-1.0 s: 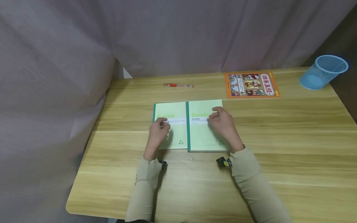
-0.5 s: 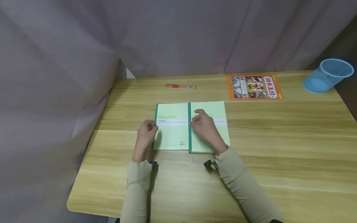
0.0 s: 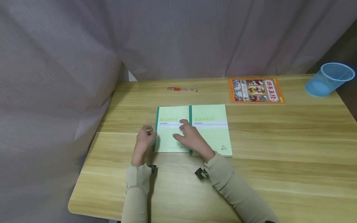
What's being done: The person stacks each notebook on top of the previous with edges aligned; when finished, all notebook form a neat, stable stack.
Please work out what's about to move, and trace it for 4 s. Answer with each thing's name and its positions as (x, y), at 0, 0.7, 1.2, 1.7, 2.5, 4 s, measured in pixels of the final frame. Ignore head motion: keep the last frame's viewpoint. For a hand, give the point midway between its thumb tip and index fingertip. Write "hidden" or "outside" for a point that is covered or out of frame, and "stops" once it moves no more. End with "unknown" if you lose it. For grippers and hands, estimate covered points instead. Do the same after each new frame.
light green Gambit notebook: (173, 129) (173, 128) (170, 127) (170, 125) (187, 122) (210, 128)
left hand: (160, 130) (162, 132) (160, 131) (160, 129) (175, 125) (196, 131)
right hand: (183, 127) (183, 129) (186, 127) (194, 122) (211, 120) (234, 126)

